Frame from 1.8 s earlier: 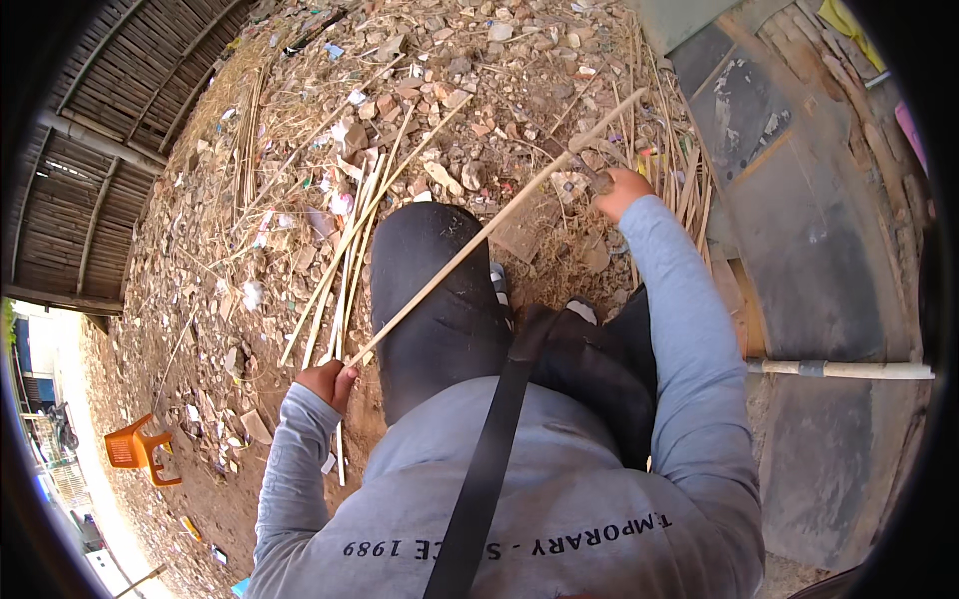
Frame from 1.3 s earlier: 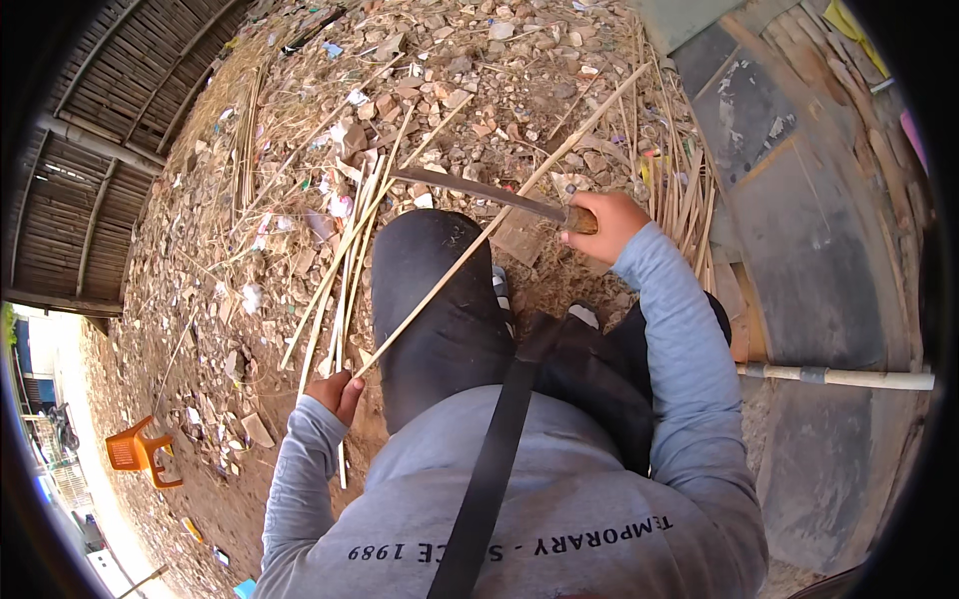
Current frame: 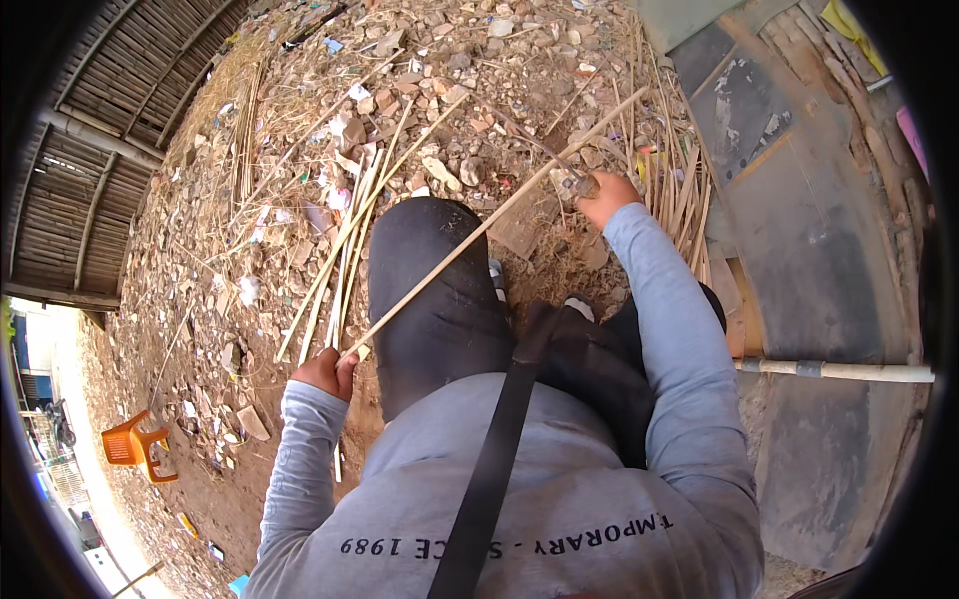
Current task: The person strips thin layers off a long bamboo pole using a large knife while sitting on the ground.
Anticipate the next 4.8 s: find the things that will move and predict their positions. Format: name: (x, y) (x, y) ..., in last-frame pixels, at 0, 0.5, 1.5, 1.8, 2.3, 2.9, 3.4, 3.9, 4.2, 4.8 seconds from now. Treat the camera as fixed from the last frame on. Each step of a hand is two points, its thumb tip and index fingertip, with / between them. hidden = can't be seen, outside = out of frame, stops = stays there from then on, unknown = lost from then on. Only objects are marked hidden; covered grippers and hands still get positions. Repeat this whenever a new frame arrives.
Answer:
large knife with wooden handle: (548, 154) (536, 173) (495, 173) (500, 192) (545, 143) (496, 179) (543, 152) (551, 148) (558, 156) (567, 160)
right hand: (580, 203)/(582, 181) (574, 213)/(579, 193) (555, 220)/(558, 195) (565, 222)/(567, 202) (593, 198)/(598, 178) (568, 217)/(573, 197) (584, 204)/(586, 188) (597, 200)/(601, 177) (609, 210)/(611, 185) (623, 206)/(628, 188)

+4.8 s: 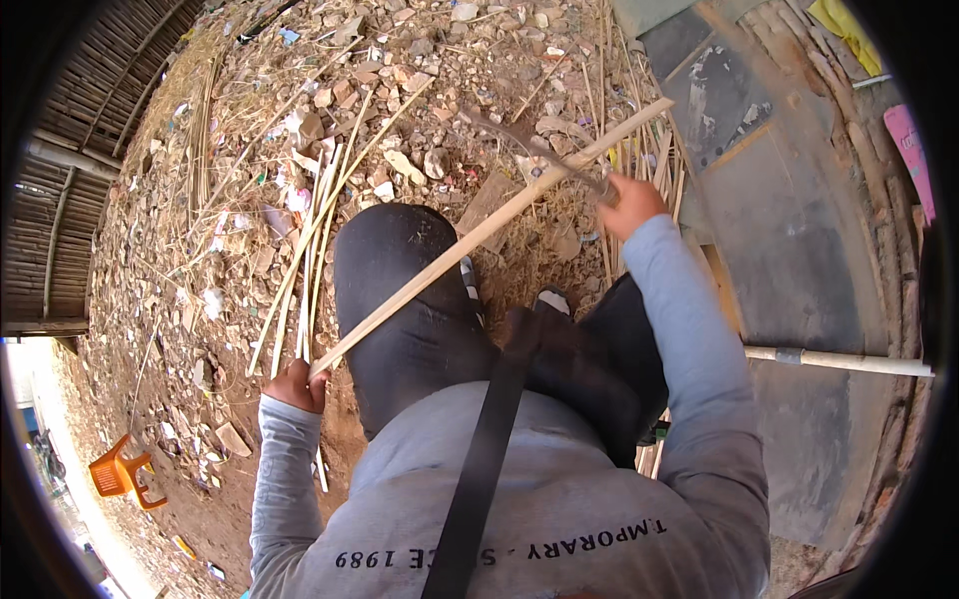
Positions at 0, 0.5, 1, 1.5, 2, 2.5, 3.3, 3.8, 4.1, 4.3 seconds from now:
long bamboo strip: (466, 244) (474, 241) (468, 247) (461, 252) (449, 265) (435, 262) stops
large knife with wooden handle: (547, 154) (631, 112) (670, 112) (660, 115) (630, 115) (472, 192) (496, 166) (497, 160) (503, 160) (530, 167)
left hand: (325, 373)/(304, 378) (322, 366)/(302, 373) (315, 373)/(290, 378) (351, 359)/(320, 334) (375, 342)/(346, 333) (370, 338)/(348, 350) (372, 332)/(349, 346) stops
right hand: (605, 203)/(610, 183) (629, 177)/(635, 165) (629, 150)/(626, 148) (622, 162)/(618, 154) (600, 174)/(593, 166) (548, 226)/(557, 204) (556, 219)/(559, 200) (562, 216)/(566, 193) (559, 211)/(563, 190) (558, 221)/(559, 197)

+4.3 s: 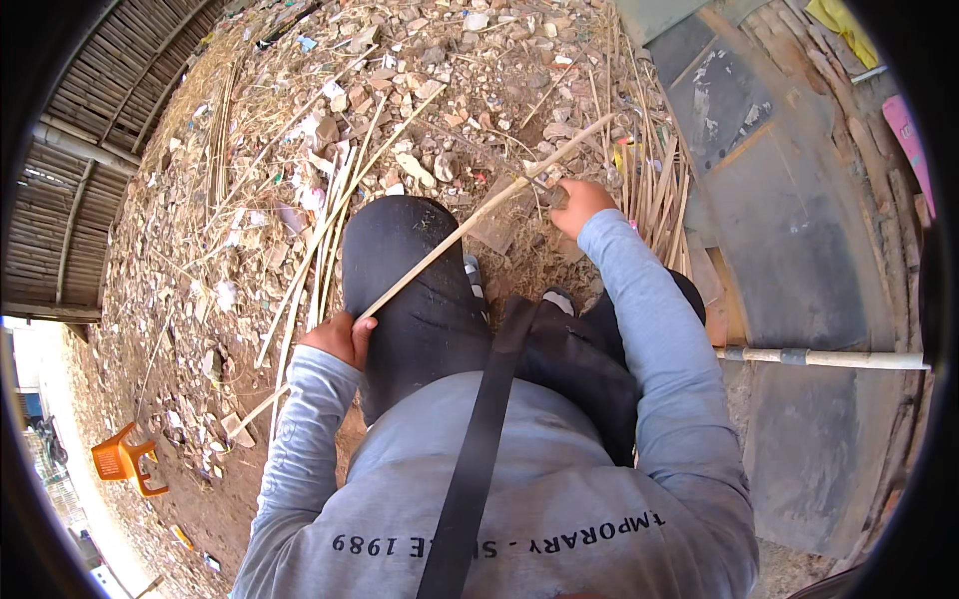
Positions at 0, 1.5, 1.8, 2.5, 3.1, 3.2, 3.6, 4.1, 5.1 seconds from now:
large knife with wooden handle: (524, 165) (516, 149) (529, 148) (501, 165) (503, 161) (500, 159) (524, 144) (480, 172) (539, 147)
right hand: (552, 215)/(553, 193) (564, 205)/(567, 182) (582, 198)/(586, 182) (559, 213)/(561, 193) (560, 212)/(560, 189) (564, 207)/(565, 184) (576, 200)/(583, 169) (553, 210)/(557, 191) (581, 199)/(585, 177)

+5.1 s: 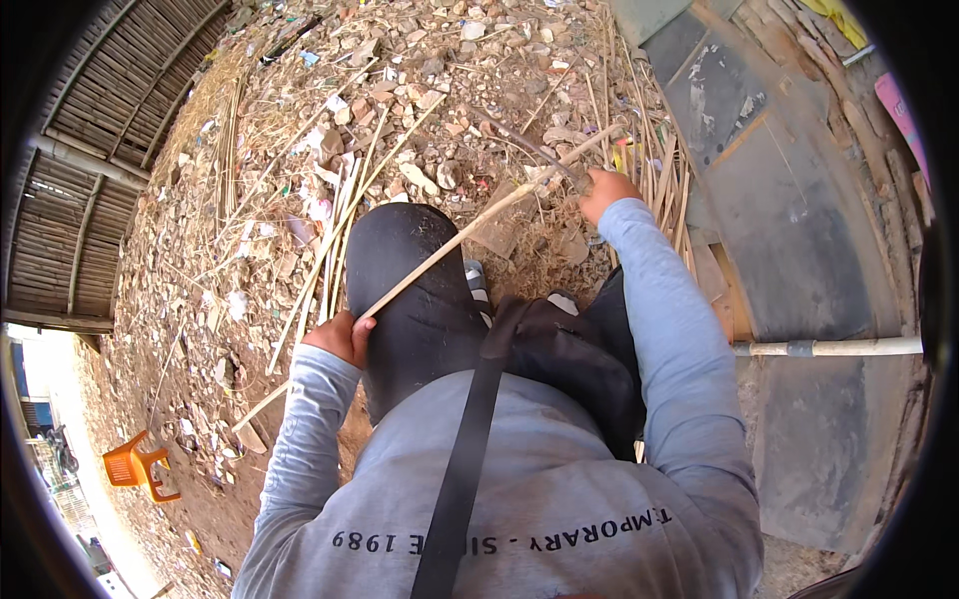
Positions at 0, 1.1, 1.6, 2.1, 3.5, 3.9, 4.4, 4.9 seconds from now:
large knife with wooden handle: (535, 151) (518, 151) (498, 184) (462, 229) (470, 182) (454, 217) (567, 157) (522, 155)
left hand: (368, 318)/(347, 333) (373, 320)/(350, 334) (361, 336)/(342, 353) (358, 343)/(339, 357) (355, 338)/(335, 349) stops
right hand: (578, 201)/(581, 178) (565, 203)/(571, 185) (565, 226)/(567, 207) (552, 239)/(555, 218) (547, 223)/(548, 195) (543, 235)/(545, 214) (590, 194)/(596, 178) (579, 202)/(588, 185)

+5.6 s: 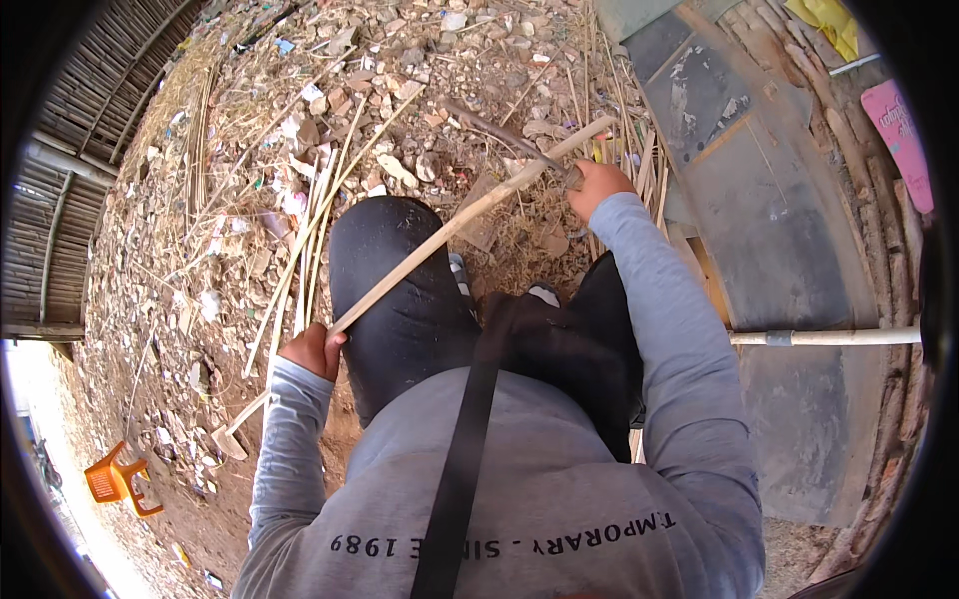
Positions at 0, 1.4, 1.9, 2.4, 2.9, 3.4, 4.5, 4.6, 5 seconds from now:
long bamboo strip: (412, 259) (414, 265) (418, 264) (415, 264) (417, 265) (419, 270) (401, 256) (397, 253) (391, 272)
large knife with wooden handle: (517, 142) (506, 178) (562, 138) (540, 150) (620, 153) (611, 138) (632, 78) (621, 76) (592, 84)
left hand: (341, 335)/(319, 346) (340, 337)/(320, 345) (339, 334)/(316, 343) (336, 336)/(316, 346) (337, 333)/(317, 344) (337, 335)/(316, 342) (310, 342)/(283, 346) (306, 343)/(278, 348) (306, 352)/(276, 354)
right hand: (568, 192)/(572, 169) (589, 209)/(590, 188) (617, 194)/(620, 177) (615, 196)/(619, 179) (635, 189)/(637, 172) (650, 191)/(654, 174) (616, 149)/(626, 143) (607, 145)/(616, 138) (594, 138)/(605, 130)

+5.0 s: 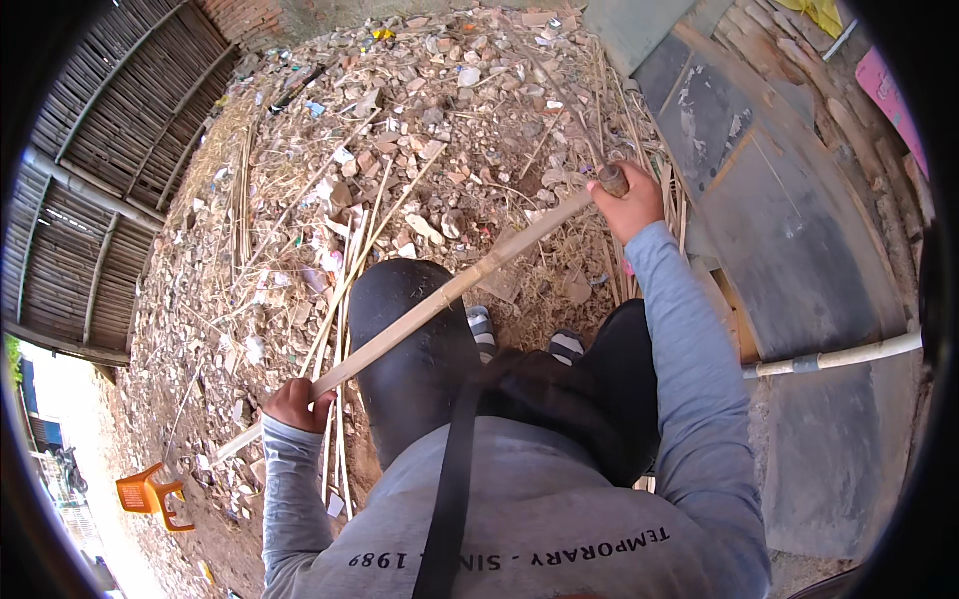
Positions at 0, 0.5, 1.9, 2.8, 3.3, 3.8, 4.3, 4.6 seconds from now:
long bamboo strip: (405, 325) (426, 329) (421, 352) (406, 344) (416, 338) (415, 337) (426, 327) (428, 322)
large knife with wooden handle: (586, 132) (580, 156) (558, 179) (547, 161) (593, 131) (644, 135) (634, 167) (538, 215)
left hand: (333, 392)/(307, 391) (343, 400)/(317, 402) (352, 408)/(323, 413) (352, 394)/(336, 396) (360, 393)/(347, 395) (348, 400)/(341, 400) (368, 404)/(354, 410) (376, 389)/(359, 400)
right hand: (594, 186)/(605, 176) (595, 218)/(598, 210) (586, 233)/(594, 213) (569, 228)/(578, 217) (586, 212)/(596, 204) (633, 197)/(641, 191) (619, 200)/(631, 196) (551, 242)/(565, 226)

